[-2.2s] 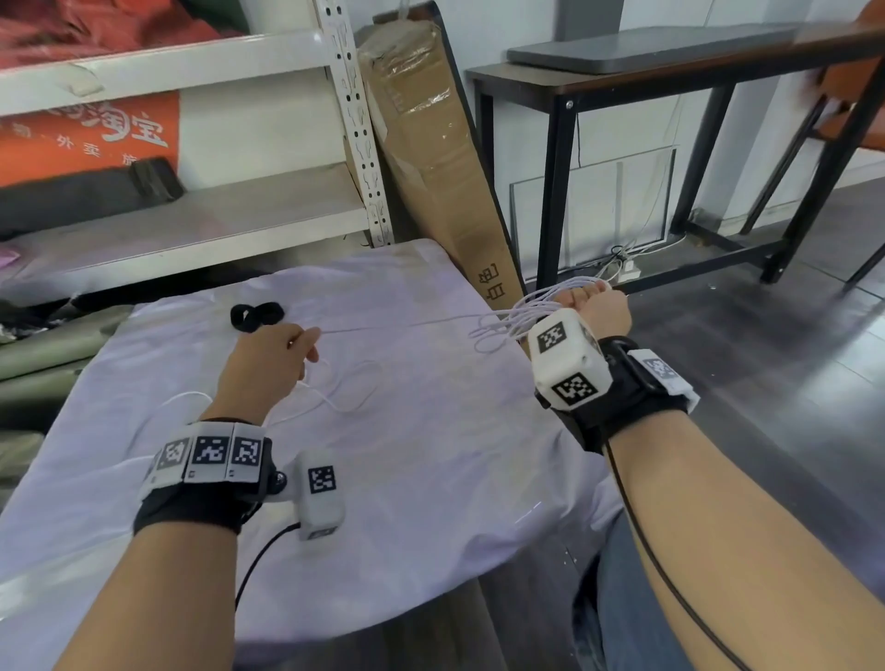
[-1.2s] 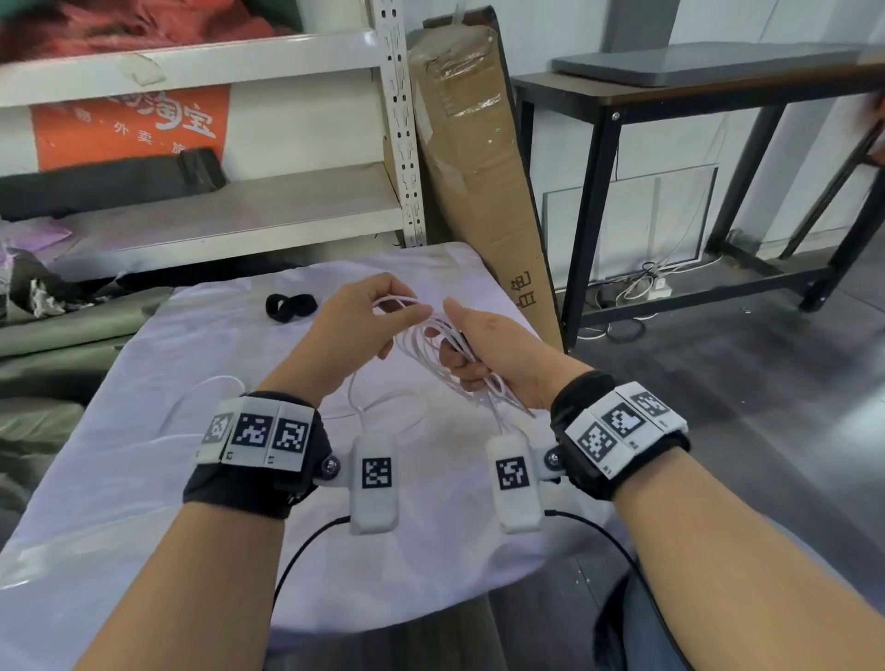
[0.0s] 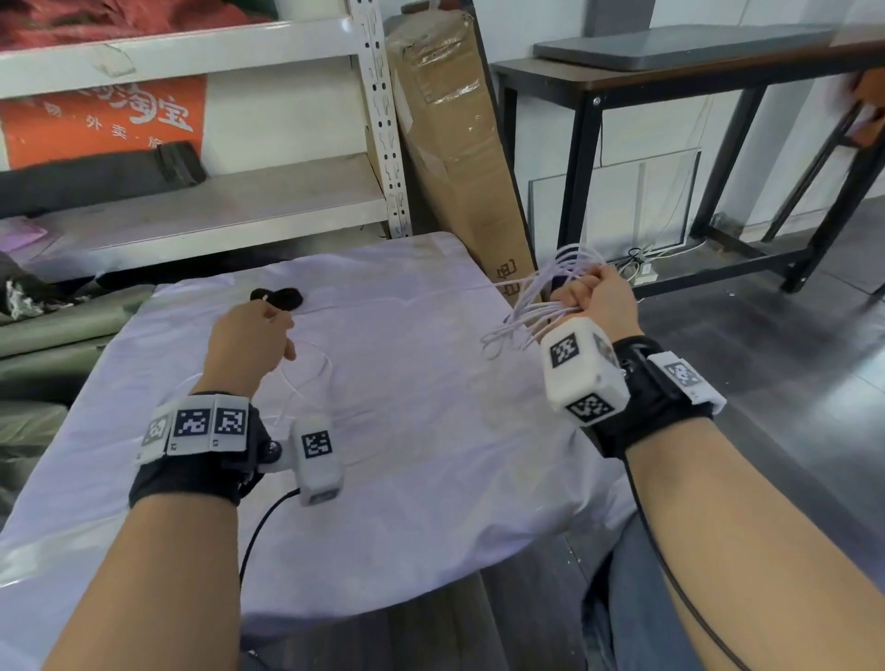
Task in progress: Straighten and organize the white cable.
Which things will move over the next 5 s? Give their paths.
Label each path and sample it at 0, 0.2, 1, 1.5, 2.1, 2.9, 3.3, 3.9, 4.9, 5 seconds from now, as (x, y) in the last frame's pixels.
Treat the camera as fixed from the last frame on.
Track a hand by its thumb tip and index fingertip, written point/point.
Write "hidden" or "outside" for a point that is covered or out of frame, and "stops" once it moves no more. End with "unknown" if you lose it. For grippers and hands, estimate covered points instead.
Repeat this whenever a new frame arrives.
white cable: (539, 302) (541, 304) (456, 332) (426, 350) (503, 295) (519, 307) (492, 314) (434, 342) (499, 309) (510, 307)
left hand: (280, 316)/(291, 327) (268, 318)/(288, 328) (453, 344)/(450, 347) (388, 312)/(376, 311) (356, 350)/(339, 373) (308, 302)/(316, 266) (320, 295)/(336, 276) (393, 285)/(402, 271) (404, 391)/(415, 389) (380, 406)/(391, 404)
right hand: (590, 269)/(599, 281) (595, 278)/(599, 284) (439, 298)/(419, 305) (413, 309)/(426, 341) (542, 236)/(560, 262) (579, 268)/(572, 286) (530, 253)/(521, 275) (431, 279)/(440, 314) (573, 264)/(571, 266) (582, 264)/(585, 264)

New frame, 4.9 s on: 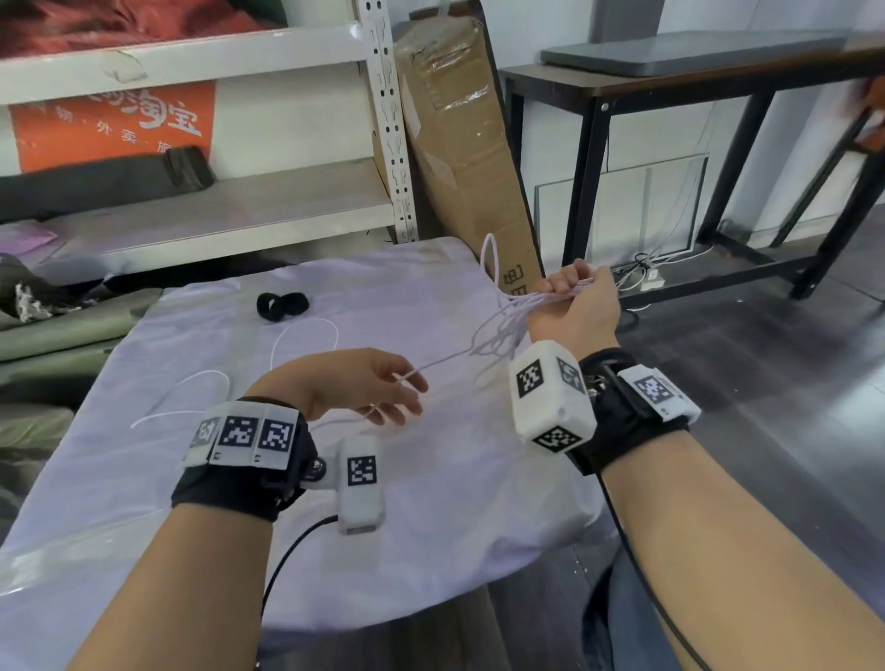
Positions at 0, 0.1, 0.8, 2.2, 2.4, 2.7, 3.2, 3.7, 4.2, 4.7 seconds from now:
white cable: (509, 315) (520, 313) (481, 318) (427, 360) (426, 365) (425, 360) (496, 318) (534, 314) (495, 319) (462, 328)
left hand: (412, 398)/(423, 396) (388, 413)/(399, 411) (446, 344)/(455, 355) (405, 314)/(420, 300) (399, 318)/(418, 300) (410, 316)/(417, 301) (392, 294)/(410, 332) (297, 309)/(309, 339) (335, 307)/(349, 291) (410, 315)/(411, 334)
right hand: (584, 270)/(582, 273) (593, 271)/(596, 271) (460, 296)/(444, 285) (411, 338)/(410, 346) (418, 329)/(425, 352) (429, 298)/(445, 343) (541, 265)/(543, 281) (596, 283)/(600, 300) (539, 263)/(527, 288) (485, 259)/(483, 299)

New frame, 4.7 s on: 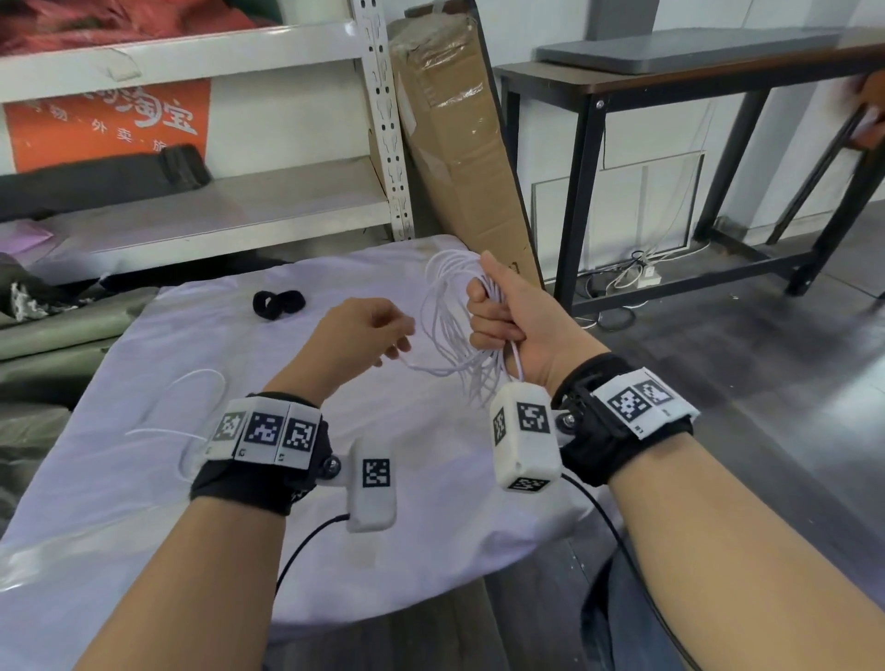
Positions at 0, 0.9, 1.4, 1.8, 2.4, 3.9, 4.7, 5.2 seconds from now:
white cable: (456, 325) (512, 280) (522, 308) (482, 314) (431, 352) (389, 363) (520, 298) (533, 300)
left hand: (405, 312)/(406, 331) (406, 338)/(394, 356) (383, 345)/(386, 365) (435, 399)/(435, 399) (401, 310)/(375, 315) (378, 309)/(373, 284) (338, 368)/(338, 367) (309, 258)/(320, 276)
right hand: (478, 256)/(477, 296) (590, 240)/(579, 255) (550, 253)/(554, 254) (464, 291)/(459, 289) (418, 304)/(428, 338) (403, 300)/(402, 346) (566, 281)/(581, 293) (579, 299)/(590, 305)

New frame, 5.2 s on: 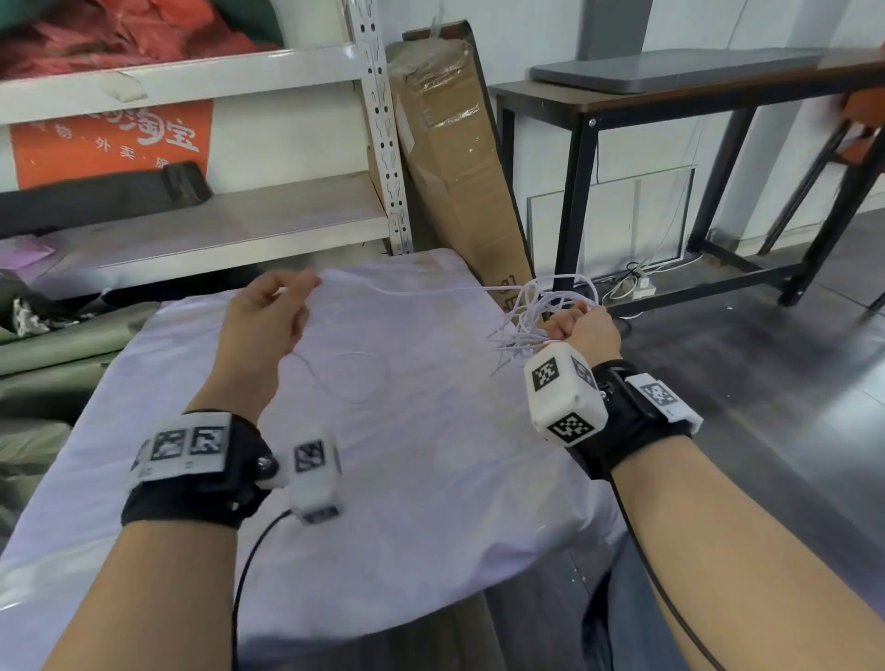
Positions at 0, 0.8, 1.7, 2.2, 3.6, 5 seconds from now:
white cable: (530, 314) (445, 337) (459, 313) (535, 307) (416, 383) (407, 366)
left hand: (311, 275)/(322, 292) (406, 306)/(408, 292) (368, 317)/(375, 333) (390, 364)/(395, 378) (401, 318)/(400, 313) (391, 321)/(385, 332)
right hand: (575, 312)/(585, 318) (488, 279)/(473, 311) (517, 259)/(508, 281) (596, 286)/(585, 286) (409, 323)/(420, 364) (419, 308)/(426, 349)

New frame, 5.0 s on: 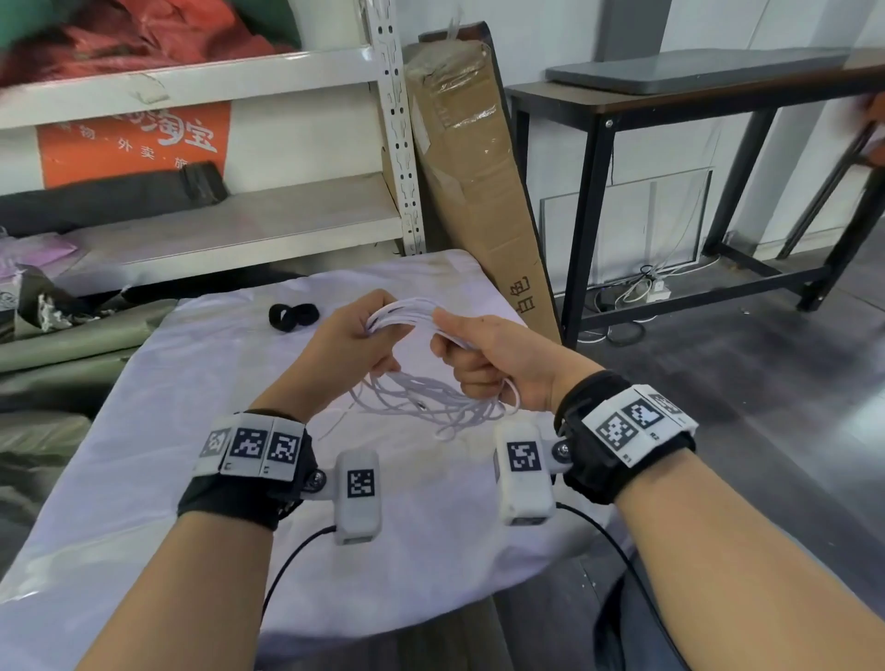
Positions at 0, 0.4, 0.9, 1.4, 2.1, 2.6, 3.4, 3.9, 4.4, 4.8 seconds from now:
white cable: (422, 367) (471, 320) (561, 305) (594, 305) (488, 314) (470, 348) (458, 352) (433, 374) (431, 362) (437, 351)
left hand: (406, 321)/(400, 332) (401, 327)/(408, 359) (387, 366)/(411, 366) (361, 358)/(388, 344) (428, 314)/(456, 293) (349, 310)/(366, 276) (394, 335)/(433, 282) (437, 350)/(435, 336) (411, 326)/(414, 325) (413, 313)/(414, 328)
right hand: (435, 309)/(442, 350) (533, 262)/(529, 283) (615, 292)/(611, 295) (593, 273)/(587, 268) (469, 325)/(453, 325) (465, 328)/(463, 338) (464, 314)/(471, 331) (428, 321)/(447, 357) (445, 305)/(448, 329) (464, 287)/(464, 307)

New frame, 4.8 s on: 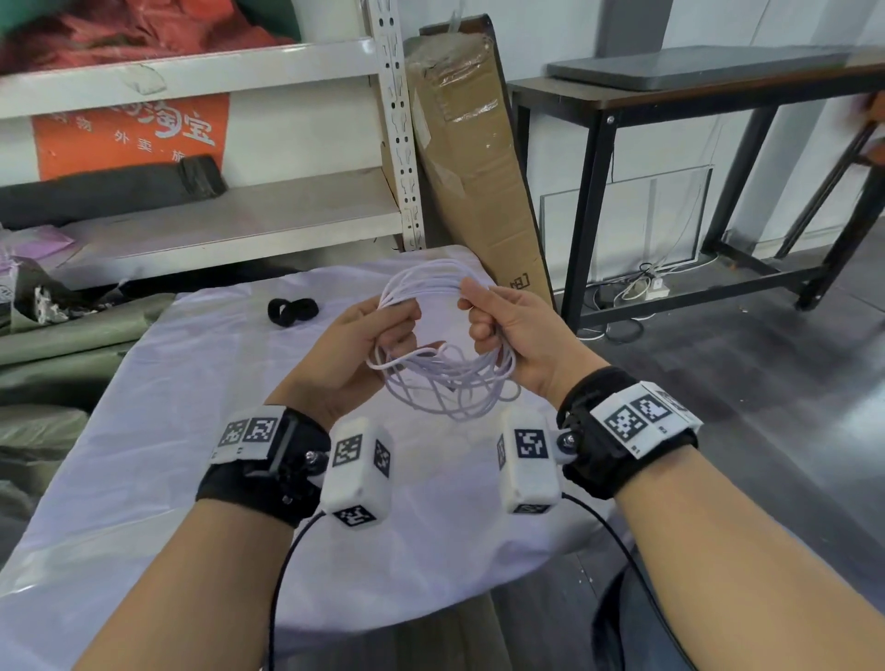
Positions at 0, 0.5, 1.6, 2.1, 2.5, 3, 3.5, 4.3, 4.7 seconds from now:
white cable: (438, 346) (428, 357) (480, 310) (440, 357) (441, 340) (444, 346) (435, 336) (414, 338) (407, 319)
left hand: (414, 307)/(415, 322) (404, 315)/(405, 321) (406, 303)/(435, 343) (442, 349)/(440, 304) (424, 324)/(431, 316) (422, 317)/(442, 319) (410, 286)/(433, 290) (384, 291)/(390, 296) (378, 280)/(389, 286)
right hand: (466, 282)/(465, 302) (444, 289)/(441, 329) (537, 251)/(524, 275) (456, 283)/(462, 325) (475, 263)/(477, 307) (469, 278)/(472, 307) (462, 306)/(447, 297) (446, 318)/(437, 306) (437, 355)/(436, 347)

